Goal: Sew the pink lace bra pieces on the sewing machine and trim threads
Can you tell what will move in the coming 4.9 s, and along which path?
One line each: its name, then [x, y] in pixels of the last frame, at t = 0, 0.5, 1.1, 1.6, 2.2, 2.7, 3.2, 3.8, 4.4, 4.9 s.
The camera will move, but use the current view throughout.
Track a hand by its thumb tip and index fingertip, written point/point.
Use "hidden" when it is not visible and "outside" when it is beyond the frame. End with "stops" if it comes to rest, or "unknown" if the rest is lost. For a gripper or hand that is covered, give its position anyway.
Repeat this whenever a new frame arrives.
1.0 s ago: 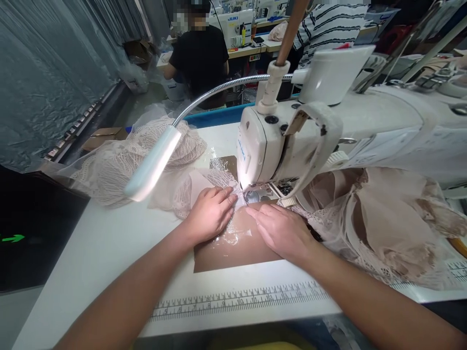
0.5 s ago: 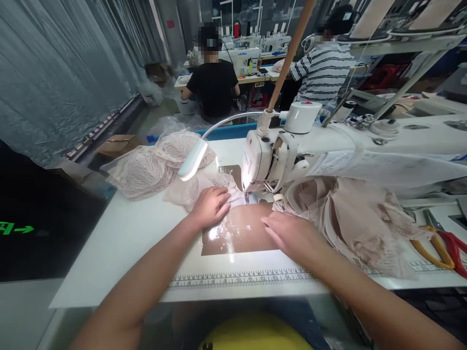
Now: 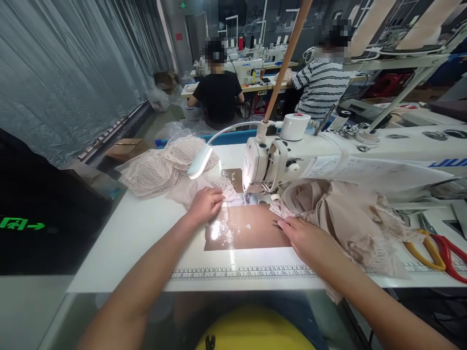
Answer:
pink lace bra cup piece: [219, 195] [234, 232] [231, 236] [233, 240] [233, 247] [233, 251] [238, 250] [238, 260] [240, 261] [238, 257]
small dark thread snips: [279, 225] [274, 228] [243, 208] [246, 214] [248, 219] [245, 219] [250, 218] [255, 227] [246, 225] [247, 232]
left hand: [222, 203]/[228, 201] [230, 227]/[236, 209] [233, 215]/[229, 217] [236, 217]/[236, 220] [238, 222]/[235, 226] [242, 226]/[231, 230] [222, 222]/[228, 214] [226, 227]/[226, 229] [240, 228]/[242, 230] [219, 205]/[217, 202]
right hand: [295, 230]/[281, 225] [279, 231]/[272, 227] [252, 212]/[241, 207] [243, 217]/[238, 215] [244, 219]/[240, 219] [240, 219]/[237, 222] [244, 223]/[248, 227] [247, 233]/[251, 235] [242, 226]/[238, 227] [240, 238]/[233, 223]

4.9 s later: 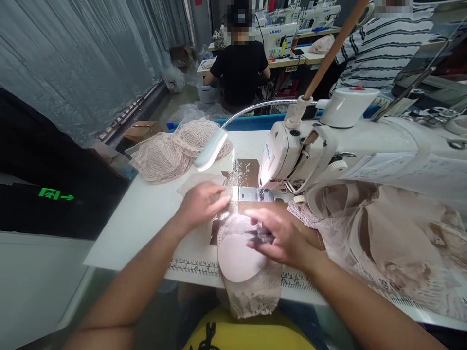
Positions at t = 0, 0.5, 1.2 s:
pink lace bra cup piece: [247, 261] [283, 263] [279, 266]
pink lace bra cup piece: [202, 185] [220, 220] [214, 238]
small dark thread snips: [260, 234] [278, 225] [254, 214]
left hand: [229, 200]/[228, 196] [229, 201]/[228, 203] [244, 219]/[241, 213]
right hand: [250, 240]/[243, 221] [272, 229]/[269, 229] [244, 216]/[253, 224]

